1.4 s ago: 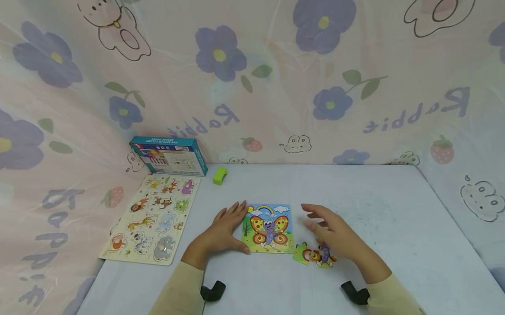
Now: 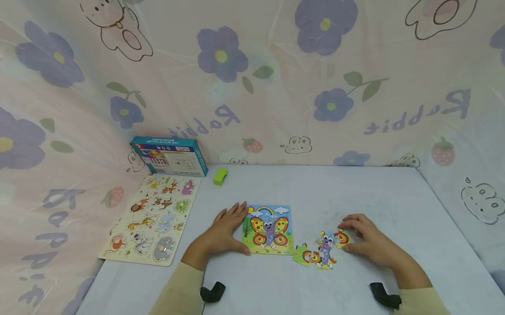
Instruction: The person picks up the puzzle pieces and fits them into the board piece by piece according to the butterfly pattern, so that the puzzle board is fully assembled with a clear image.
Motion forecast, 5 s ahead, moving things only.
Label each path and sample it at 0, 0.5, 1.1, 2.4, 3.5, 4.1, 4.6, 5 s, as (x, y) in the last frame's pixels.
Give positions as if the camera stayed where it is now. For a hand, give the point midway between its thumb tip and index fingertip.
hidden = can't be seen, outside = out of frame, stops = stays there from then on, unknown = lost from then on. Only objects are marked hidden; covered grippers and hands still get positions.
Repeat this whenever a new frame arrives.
orange wing puzzle piece: (342, 238) (338, 231) (296, 240) (282, 241) stops
right hand: (343, 239) (343, 227) (303, 237) (287, 244) (287, 250) (336, 210) (326, 236) (327, 241)

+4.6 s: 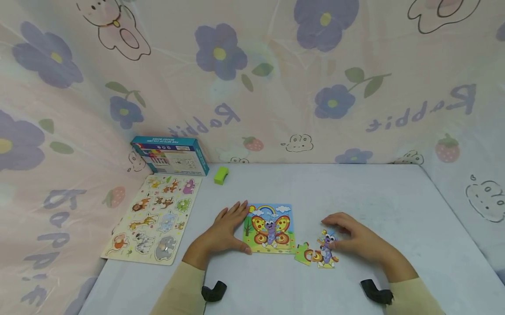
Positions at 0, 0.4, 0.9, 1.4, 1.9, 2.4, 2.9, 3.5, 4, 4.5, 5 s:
butterfly face puzzle piece: (327, 239) (329, 239) (324, 232) (302, 235) (276, 229) (270, 225) stops
right hand: (328, 235) (328, 240) (329, 227) (308, 226) (283, 223) (275, 216) (275, 218) (272, 239) (271, 239) (297, 215) (310, 231)

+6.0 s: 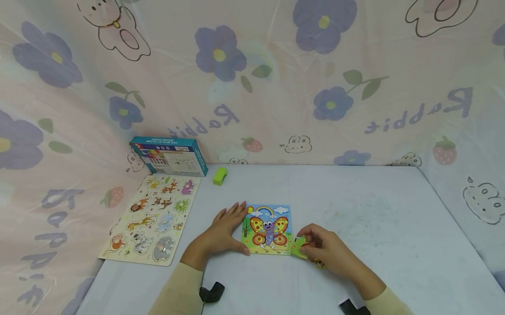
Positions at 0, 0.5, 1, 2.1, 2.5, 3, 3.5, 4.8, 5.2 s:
green corner puzzle piece: (300, 249) (293, 242) (271, 244) (253, 241) stops
butterfly lower body puzzle piece: (319, 263) (319, 263) (319, 263) (319, 263) (319, 263) (319, 263) (319, 263) (322, 260) (294, 247)
right hand: (301, 245) (296, 239) (274, 238) (255, 234) (255, 242) (264, 236) (311, 221) (319, 260) (299, 248)

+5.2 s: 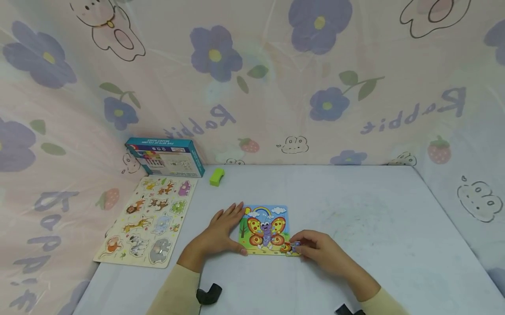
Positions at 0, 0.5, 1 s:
butterfly lower body puzzle piece: (290, 248) (268, 242) (266, 243)
right hand: (296, 248) (275, 239) (271, 239)

